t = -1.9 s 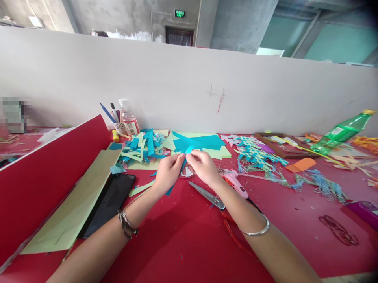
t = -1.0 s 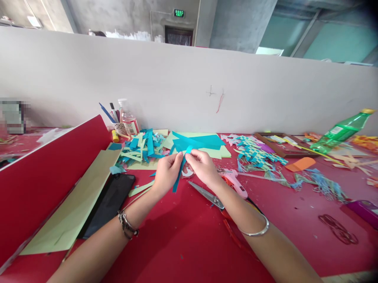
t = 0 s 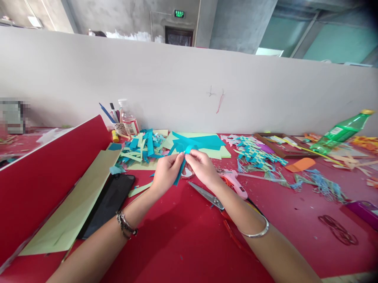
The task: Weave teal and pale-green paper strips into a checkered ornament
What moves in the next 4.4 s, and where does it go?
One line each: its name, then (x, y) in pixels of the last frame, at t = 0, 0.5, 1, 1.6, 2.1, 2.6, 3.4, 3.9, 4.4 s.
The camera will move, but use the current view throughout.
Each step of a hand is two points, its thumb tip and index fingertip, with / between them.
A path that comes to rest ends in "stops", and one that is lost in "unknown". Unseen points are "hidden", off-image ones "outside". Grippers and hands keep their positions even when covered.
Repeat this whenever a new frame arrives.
teal paper strip: (184, 160) (185, 154) (185, 158) (186, 155) (186, 155) (187, 156) (188, 154) (186, 153) (191, 152)
teal paper strip: hidden hidden hidden hidden hidden (153, 171) (150, 175) (151, 166) (141, 180)
left hand: (184, 154)/(184, 172) (186, 155)/(185, 172) (183, 153)/(183, 170) (184, 153)/(185, 173) (185, 154)/(184, 173) (184, 154)/(184, 172) (185, 154)/(184, 174) (182, 154)/(180, 176) (172, 144)/(175, 162)

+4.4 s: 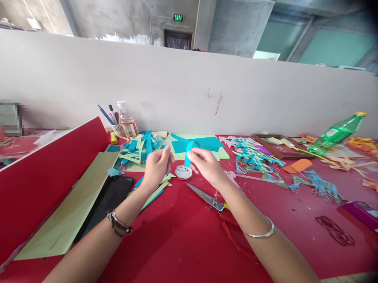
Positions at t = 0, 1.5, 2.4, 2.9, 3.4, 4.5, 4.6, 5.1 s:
teal paper strip: (189, 153) (195, 178) (185, 170) (185, 164) (185, 162) (184, 146) stops
teal paper strip: (139, 182) (137, 214) stops
left hand: (170, 146)/(174, 164) (185, 186)/(178, 193) (182, 173)/(183, 172) (182, 168)/(184, 167) (181, 162)/(180, 165) (165, 146)/(164, 150) (163, 144)/(163, 150) (160, 143)/(161, 147)
right hand: (187, 154)/(195, 166) (200, 192)/(191, 181) (189, 174)/(184, 174) (190, 168)/(192, 174) (187, 166)/(188, 173) (202, 150)/(202, 156) (204, 149)/(202, 153) (207, 145)/(206, 150)

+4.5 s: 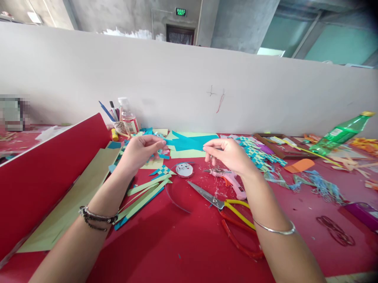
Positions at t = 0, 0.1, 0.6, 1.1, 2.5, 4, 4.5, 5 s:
teal paper strip: (185, 144) (185, 143) (184, 142) (185, 140) (157, 190) (186, 197) stops
left hand: (166, 143)/(165, 147) (164, 141)/(164, 147) (161, 140)/(162, 144) (158, 139)/(159, 142) (153, 230)/(166, 217) (195, 196)/(192, 203) (186, 203)/(178, 210) (180, 196)/(186, 197)
right hand: (203, 148)/(203, 154) (205, 147)/(204, 151) (208, 143)/(208, 148) (211, 141)/(211, 147) (169, 179)/(164, 178) (197, 176)/(186, 174) (192, 201)/(194, 201) (195, 189)/(200, 196)

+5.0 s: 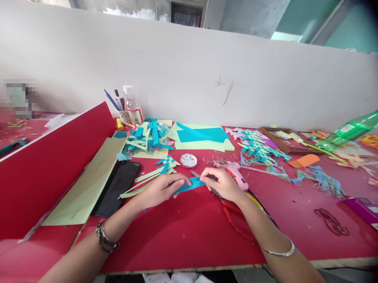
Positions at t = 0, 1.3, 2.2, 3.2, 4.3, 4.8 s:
teal paper strip: (190, 185) (190, 187) (188, 185) (192, 186) (193, 183) (193, 176)
left hand: (185, 184)/(190, 185) (184, 190)/(181, 190) (185, 184)/(190, 178) (190, 192)/(188, 182) (186, 183)/(184, 188) (178, 174)/(176, 180)
right hand: (200, 178)/(204, 184) (198, 187)/(199, 197) (193, 188)/(199, 198) (192, 190)/(191, 191) (193, 188)/(192, 189) (200, 182)/(199, 183)

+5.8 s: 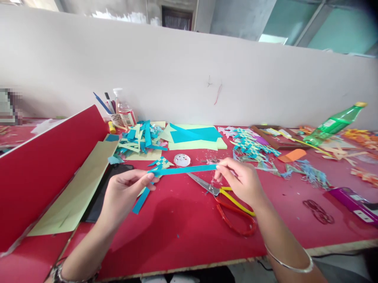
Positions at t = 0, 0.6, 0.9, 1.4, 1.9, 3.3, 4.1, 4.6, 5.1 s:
teal paper strip: (184, 170) (211, 205) (158, 208) (155, 194) (155, 194) (162, 178) (161, 182) (156, 174) (164, 179)
pale-green paper strip: (143, 176) (143, 176) (143, 176) (152, 173) (155, 165) (193, 182) (193, 184) (193, 185) (193, 175)
left hand: (154, 175)/(154, 181) (126, 182)/(129, 189) (147, 186)/(144, 170) (154, 174)/(151, 177) (155, 167)/(154, 169) (164, 181)/(163, 176) (164, 176)/(161, 177) (159, 176)/(162, 181) (169, 201)/(165, 187)
right hand: (219, 167)/(219, 177) (228, 188)/(230, 199) (180, 181)/(183, 187) (174, 174)/(174, 172) (162, 163)/(162, 157) (195, 158)/(184, 164) (199, 161)/(193, 158) (199, 161)/(196, 157) (201, 157)/(198, 160)

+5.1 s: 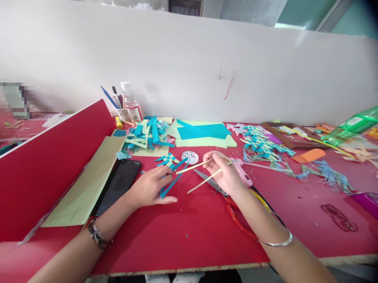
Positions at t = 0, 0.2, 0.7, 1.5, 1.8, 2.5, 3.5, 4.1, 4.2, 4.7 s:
teal paper strip: (172, 176) (173, 173) (176, 166) (176, 177) (173, 176) (186, 171) (198, 171) (189, 165) (187, 164) (177, 158)
pale-green paper strip: (207, 175) (206, 172) (201, 176) (171, 172) (168, 166) (168, 162) (177, 164) (178, 159) (177, 162) (167, 175)
left hand: (178, 199)/(173, 185) (178, 201)/(172, 187) (175, 190)/(178, 183) (175, 174)/(174, 162) (172, 171)/(171, 161) (177, 178)/(180, 163) (176, 175)/(176, 188) (175, 173)/(174, 186) (173, 171)/(171, 186) (166, 165)/(167, 172)
right hand: (213, 155)/(209, 158) (209, 158)/(204, 162) (199, 169)/(193, 168) (186, 182)/(186, 170) (179, 189)/(176, 183) (175, 186)/(174, 193) (181, 181)/(183, 193) (181, 182)/(179, 190) (180, 183)/(179, 191) (179, 195)/(179, 204)

